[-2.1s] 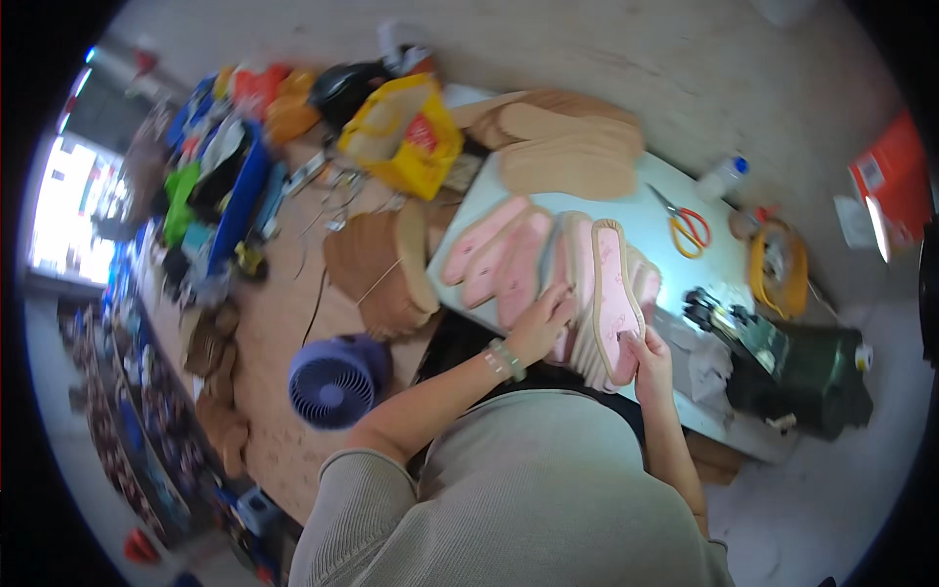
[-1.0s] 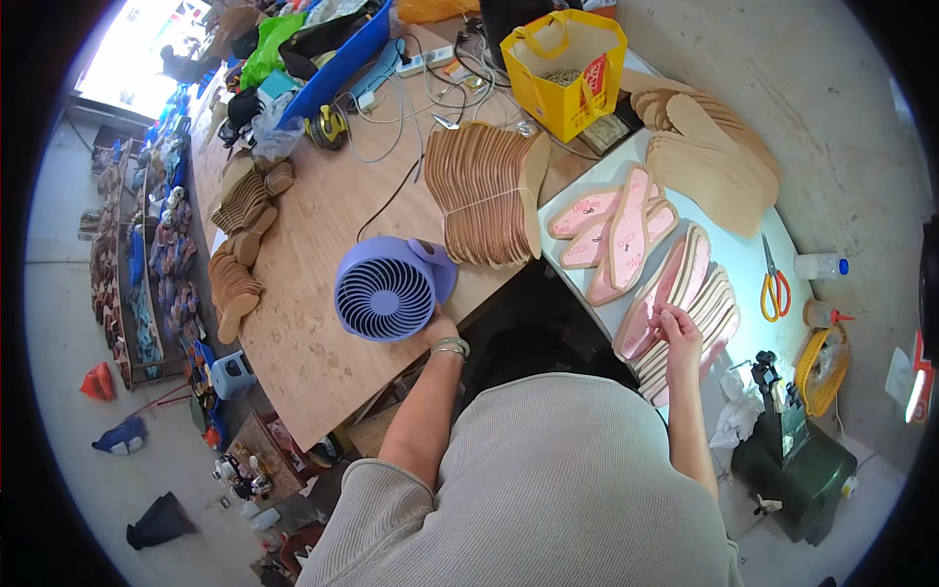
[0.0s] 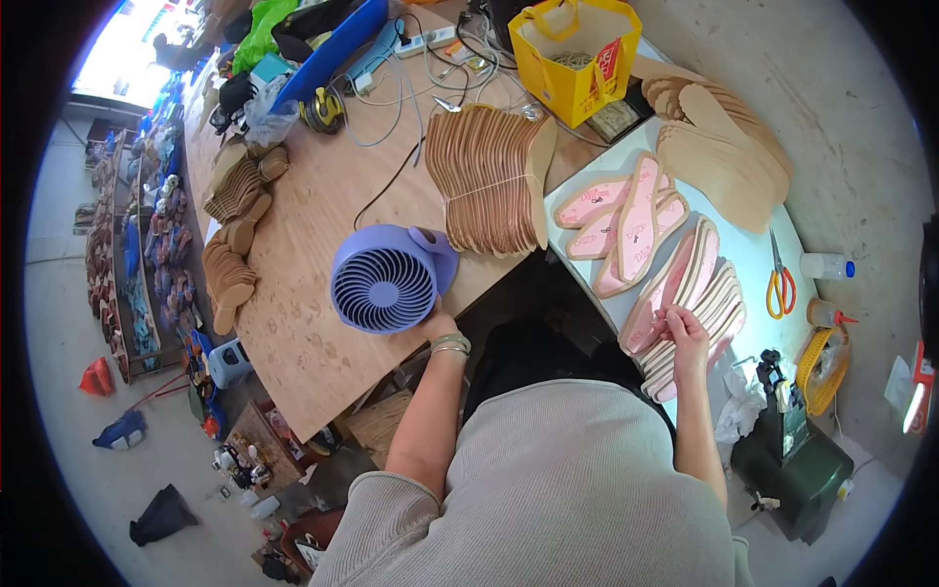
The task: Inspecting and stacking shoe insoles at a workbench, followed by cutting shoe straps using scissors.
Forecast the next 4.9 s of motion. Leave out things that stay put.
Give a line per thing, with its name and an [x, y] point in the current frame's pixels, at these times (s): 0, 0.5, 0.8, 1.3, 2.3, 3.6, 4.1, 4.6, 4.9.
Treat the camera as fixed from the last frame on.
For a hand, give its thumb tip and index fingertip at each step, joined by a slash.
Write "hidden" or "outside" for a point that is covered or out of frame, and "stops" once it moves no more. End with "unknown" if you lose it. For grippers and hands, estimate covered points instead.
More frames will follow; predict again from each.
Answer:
left hand: [432, 289]/[419, 287] [430, 287]/[410, 291] [410, 283]/[404, 278] [426, 285]/[411, 286] [429, 282]/[407, 286] [427, 284]/[414, 284] [435, 285]/[422, 286] [425, 287]/[418, 287] [407, 290]/[407, 282]

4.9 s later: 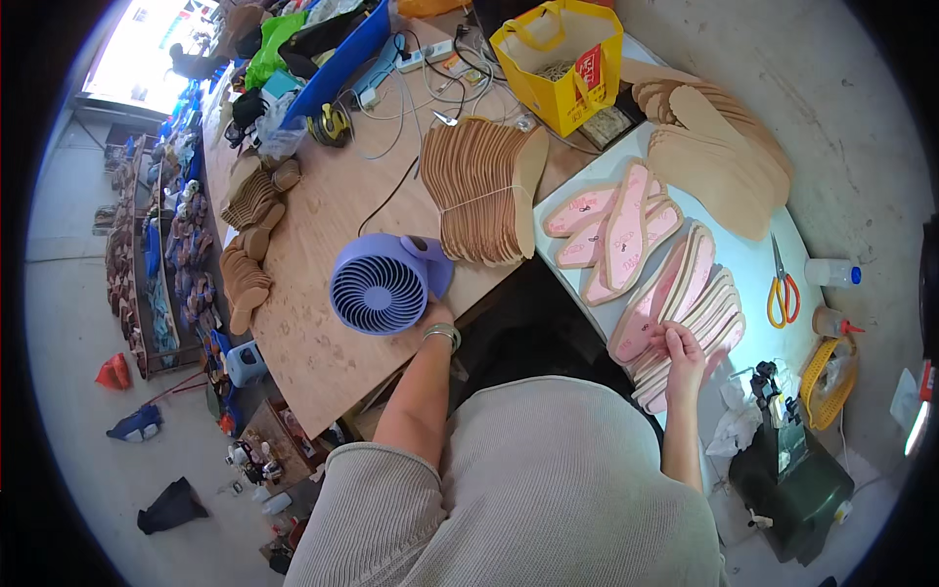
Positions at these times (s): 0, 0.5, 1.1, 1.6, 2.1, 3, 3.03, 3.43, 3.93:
pink insole with tan edge: hidden hidden hidden hidden [702, 365] [751, 382] [756, 385] [765, 387] [783, 358]
left hand: [417, 294]/[418, 286] [435, 285]/[424, 285] [435, 283]/[422, 285] [567, 298]/[559, 304] [688, 344]/[688, 338] [758, 377]/[760, 369] [764, 379]/[770, 364] [787, 361]/[778, 360] [780, 385]/[789, 374]
right hand: [673, 331]/[667, 324] [674, 329]/[667, 322] [673, 329]/[665, 322] [700, 356]/[711, 346] [673, 373]/[710, 367] [743, 403]/[764, 395] [750, 403]/[768, 396] [729, 433]/[722, 420] [762, 405]/[755, 398]

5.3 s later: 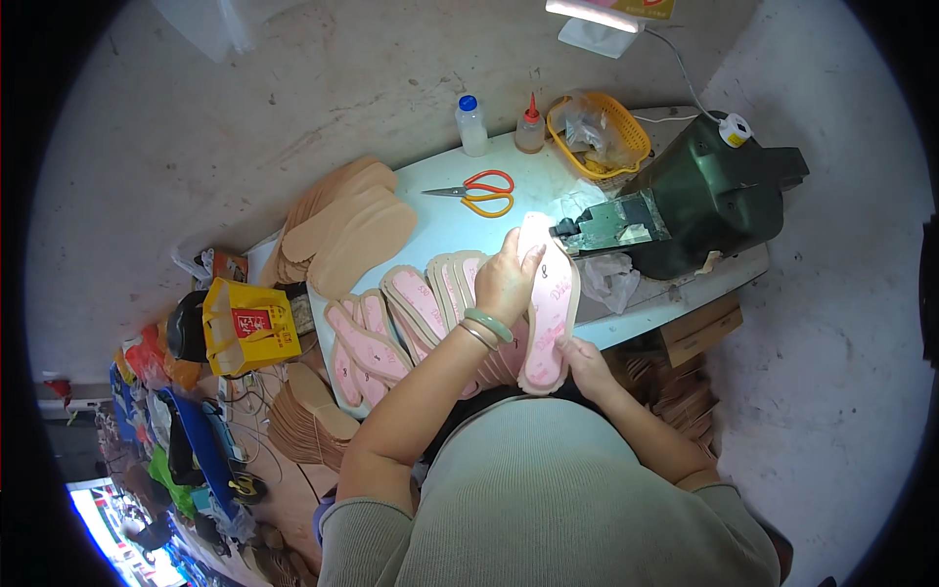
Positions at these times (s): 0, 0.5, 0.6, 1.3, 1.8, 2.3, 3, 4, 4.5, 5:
pink insole with tan edge: [549, 301] [545, 261] [541, 257] [503, 225] [515, 253] [542, 293] [518, 276] [385, 346] [372, 346] [372, 346]
pink insole with tan edge: [514, 334] [514, 334] [514, 334] [514, 334] [514, 334] [514, 334] [514, 334] [496, 331] [480, 322] [505, 300]
left hand: [539, 249]/[523, 237] [513, 207]/[496, 206] [505, 201]/[488, 201] [541, 232]/[538, 224] [535, 229]/[530, 219] [538, 223]/[524, 219] [481, 214]/[481, 216] [363, 324]/[344, 307] [488, 322]/[493, 317] [508, 298]/[516, 304]
right hand: [558, 338]/[542, 346] [579, 297]/[566, 307] [577, 309]/[558, 317] [548, 251]/[535, 263] [560, 246]/[546, 260] [563, 306]/[554, 303] [543, 269]/[533, 249] [472, 343]/[471, 299] [503, 357]/[506, 303] [518, 314]/[521, 279]

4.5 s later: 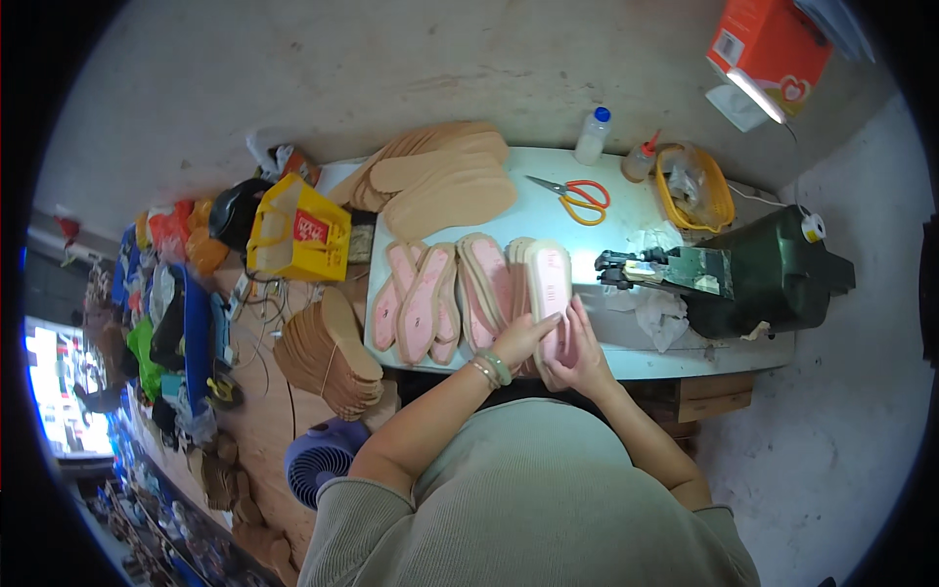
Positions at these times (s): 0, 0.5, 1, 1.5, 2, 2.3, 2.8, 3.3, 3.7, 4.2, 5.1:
pink insole with tan edge: [550, 311] [587, 298] [629, 267] [613, 237] [590, 235] [589, 263] [611, 318] [623, 292] [622, 270] [612, 243] [602, 319]
left hand: [556, 315]/[558, 313] [587, 298]/[590, 307] [628, 247]/[624, 240] [632, 260]/[635, 238] [627, 241]/[621, 232] [624, 248]/[616, 240] [629, 268]/[616, 256] [620, 235]/[603, 230] [599, 204]/[588, 204] [631, 254]/[631, 241] [628, 261]/[619, 242]
right hand: [557, 351]/[580, 303] [592, 315]/[607, 285] [643, 318]/[630, 314] [631, 285]/[621, 291] [634, 273]/[621, 282] [643, 275]/[632, 288] [632, 322]/[612, 332] [640, 299]/[637, 305] [644, 325]/[627, 324] [631, 272]/[619, 280] [607, 347]/[597, 339]

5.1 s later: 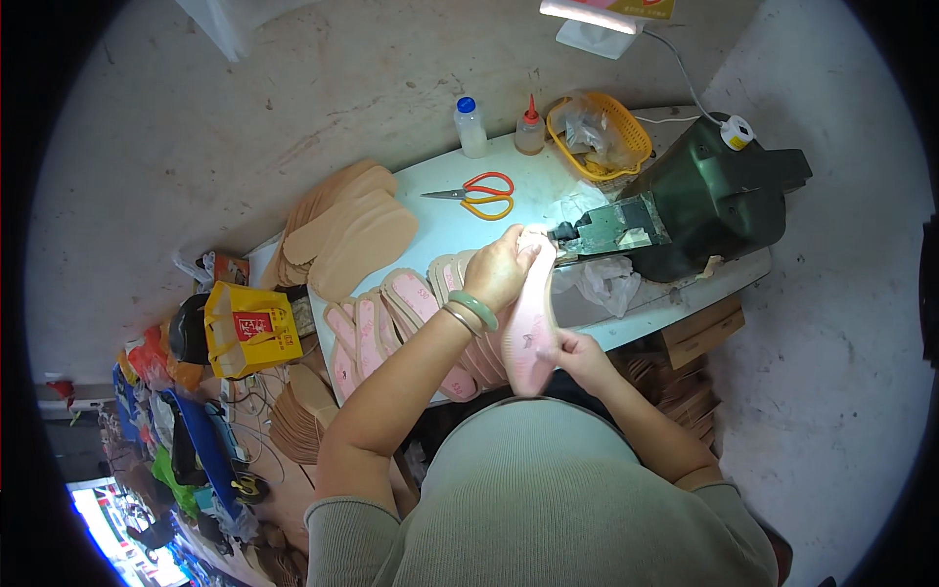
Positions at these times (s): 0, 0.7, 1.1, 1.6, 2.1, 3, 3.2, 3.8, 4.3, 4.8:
pink insole with tan edge: [533, 314] [433, 315] [396, 332] stops
left hand: [533, 250]/[519, 232] [422, 245]/[412, 235] [440, 448]/[436, 445] [417, 490]/[423, 491] [414, 490]/[422, 483] [459, 511]/[469, 504] [471, 520]/[482, 512] [511, 550]/[518, 540] [521, 536]/[528, 526] [518, 532]/[525, 523]
right hand: [542, 345]/[532, 339] [530, 334]/[523, 328] [575, 401]/[571, 398] [606, 443]/[604, 438] [606, 462]/[605, 457] [646, 431]/[646, 435] [660, 428]/[658, 432] [674, 427]/[667, 428] [682, 428]/[675, 429] [681, 423]/[679, 429]

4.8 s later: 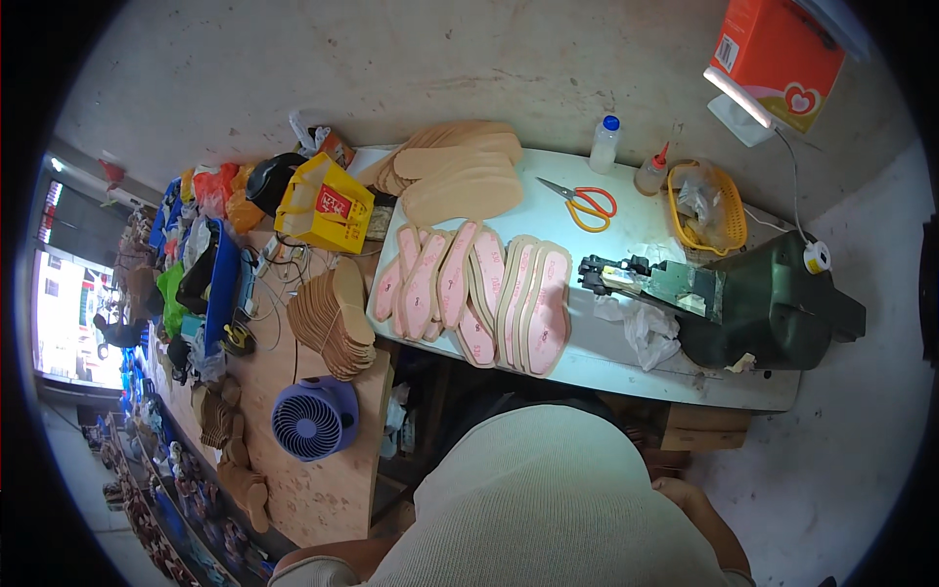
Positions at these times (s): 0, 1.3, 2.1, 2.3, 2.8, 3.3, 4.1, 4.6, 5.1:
left hand: [450, 503]/[460, 500] [436, 512]/[449, 512] [439, 487]/[453, 477] [438, 479]/[458, 472] [409, 463]/[436, 455] [400, 448]/[432, 445] [432, 495]/[440, 493] [420, 494]/[424, 500] [425, 453]/[429, 452]
right hand: [641, 497]/[636, 501] [629, 440]/[623, 444] [517, 423]/[517, 427] [496, 434]/[493, 429] [442, 435]/[456, 440] [439, 384]/[461, 406] [438, 372]/[451, 396] [433, 375]/[447, 397] [428, 381]/[443, 401]

